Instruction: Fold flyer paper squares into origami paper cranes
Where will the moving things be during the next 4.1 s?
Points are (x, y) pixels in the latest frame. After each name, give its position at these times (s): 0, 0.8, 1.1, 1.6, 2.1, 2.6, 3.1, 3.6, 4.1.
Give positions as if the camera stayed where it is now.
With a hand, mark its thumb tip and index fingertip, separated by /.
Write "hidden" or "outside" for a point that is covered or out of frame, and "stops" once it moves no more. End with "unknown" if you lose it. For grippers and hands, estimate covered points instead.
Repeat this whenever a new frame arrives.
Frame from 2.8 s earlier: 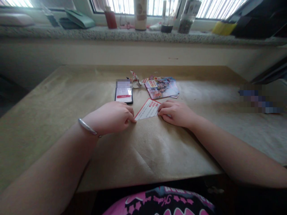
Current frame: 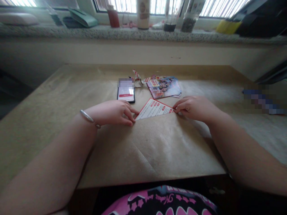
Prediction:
red-edged flyer paper square: (153, 109) (153, 109) (153, 113) (152, 116) (156, 120) (155, 119) (154, 119) (151, 116) (153, 112)
left hand: (131, 123)/(134, 125) (142, 117)/(142, 115) (144, 118)/(148, 110) (144, 120)/(146, 110) (145, 124)/(150, 114) (147, 123)/(150, 113) (148, 125)/(150, 112) (149, 123)/(149, 111) (148, 114)/(149, 105)
right hand: (181, 110)/(176, 114) (169, 112)/(168, 107) (168, 112)/(163, 109) (166, 107)/(163, 105) (164, 106)/(163, 105) (158, 118)/(154, 105) (158, 123)/(156, 114) (159, 126)/(152, 115) (163, 116)/(162, 117)

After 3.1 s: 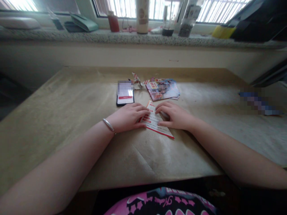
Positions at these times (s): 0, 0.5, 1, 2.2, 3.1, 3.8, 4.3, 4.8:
red-edged flyer paper square: (154, 121) (151, 118) (153, 114) (156, 111) (154, 113) (154, 109) (156, 114) (156, 117)
left hand: (148, 126)/(150, 114) (149, 125)/(149, 113) (148, 116)/(149, 107) (148, 123)/(150, 120) (149, 126)/(153, 118) (143, 119)/(142, 121) (148, 125)/(155, 117) (148, 127)/(154, 116)
right hand: (158, 125)/(156, 115) (159, 127)/(152, 117) (162, 117)/(162, 119) (163, 112)/(166, 109) (164, 116)/(153, 115) (173, 115)/(159, 115) (171, 118)/(166, 120) (171, 115)/(166, 118)

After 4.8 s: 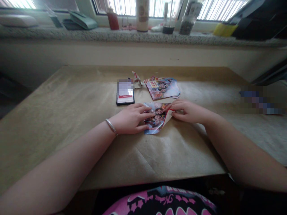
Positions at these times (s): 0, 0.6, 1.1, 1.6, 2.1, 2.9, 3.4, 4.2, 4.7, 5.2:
red-edged flyer paper square: (157, 116) (158, 119) (159, 116) (159, 117) (163, 117) (163, 121) stops
right hand: (172, 114)/(167, 117) (170, 115)/(168, 117) (171, 110)/(171, 112) (164, 107)/(162, 109) (166, 106)/(163, 108) (163, 110)/(160, 111) (162, 109)/(159, 110) (159, 112)/(155, 113) stops

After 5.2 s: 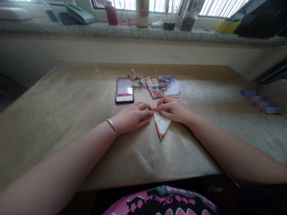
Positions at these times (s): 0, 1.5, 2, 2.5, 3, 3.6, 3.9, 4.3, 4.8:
right hand: (159, 111)/(152, 111) (159, 112)/(157, 113) (160, 112)/(157, 113) (164, 114)/(161, 117) (169, 117)/(165, 119) (173, 118)/(171, 122) (175, 119)/(173, 123) (173, 118)/(172, 121) (170, 118)/(174, 112)

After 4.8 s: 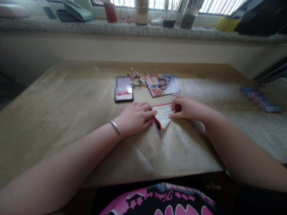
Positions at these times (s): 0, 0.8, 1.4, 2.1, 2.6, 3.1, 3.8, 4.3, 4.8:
red-edged flyer paper square: (163, 115) (164, 115) (163, 114) (164, 114) (164, 114) (163, 114) (155, 107) stops
left hand: (153, 122)/(157, 114) (152, 121)/(157, 114) (152, 122)/(156, 115) (153, 122)/(157, 115) (152, 122)/(156, 115) (152, 122)/(156, 114) (148, 106)/(151, 107) (152, 114)/(155, 112) (153, 117)/(159, 115)
right hand: (170, 117)/(174, 111) (172, 112)/(175, 104) (176, 106)/(179, 104) (180, 103)/(180, 104) (181, 102)/(181, 102) (174, 116)/(170, 113) (166, 114)/(165, 111) (161, 112)/(160, 113) (164, 112)/(160, 114)

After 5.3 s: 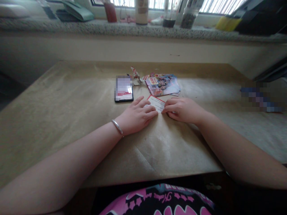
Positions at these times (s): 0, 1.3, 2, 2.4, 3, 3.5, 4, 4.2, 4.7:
left hand: (153, 118)/(158, 115) (151, 118)/(157, 116) (152, 118)/(158, 115) (151, 118)/(157, 115) (150, 118)/(156, 116) (147, 117)/(154, 116) (142, 116)/(149, 117) (140, 116)/(146, 118) (137, 114)/(141, 119)
right hand: (168, 112)/(163, 115) (184, 110)/(178, 113) (167, 113)/(161, 114) (164, 114)/(159, 115) stops

